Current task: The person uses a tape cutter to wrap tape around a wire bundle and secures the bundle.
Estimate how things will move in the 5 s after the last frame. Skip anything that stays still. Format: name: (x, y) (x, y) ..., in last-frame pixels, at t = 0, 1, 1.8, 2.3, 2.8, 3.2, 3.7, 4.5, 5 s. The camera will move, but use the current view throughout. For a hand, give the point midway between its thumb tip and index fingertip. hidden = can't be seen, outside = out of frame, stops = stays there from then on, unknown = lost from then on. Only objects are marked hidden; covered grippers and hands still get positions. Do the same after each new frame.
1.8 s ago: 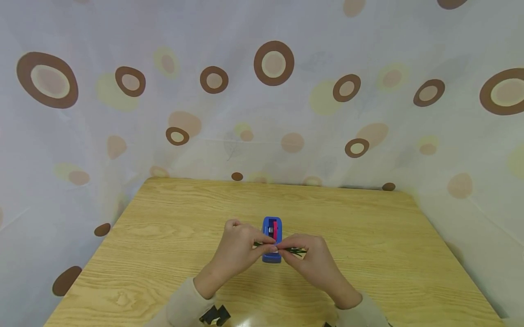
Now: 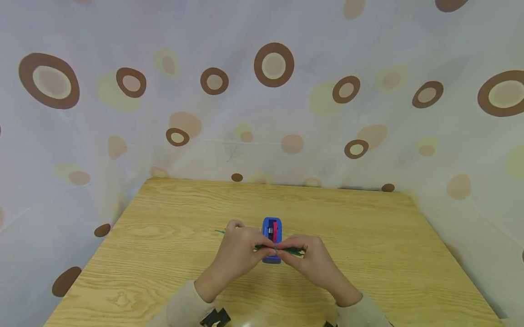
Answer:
green wire bundle: (268, 248) (267, 248) (267, 249) (269, 255) (267, 268) (268, 281) (269, 292) (268, 299) (268, 303)
left hand: (281, 247) (282, 248) (282, 248) (280, 253) (277, 266) (276, 278) (274, 287) (273, 295) (272, 297)
right hand: (280, 248) (280, 250) (282, 250) (284, 254) (284, 266) (282, 277) (280, 286) (280, 294) (280, 297)

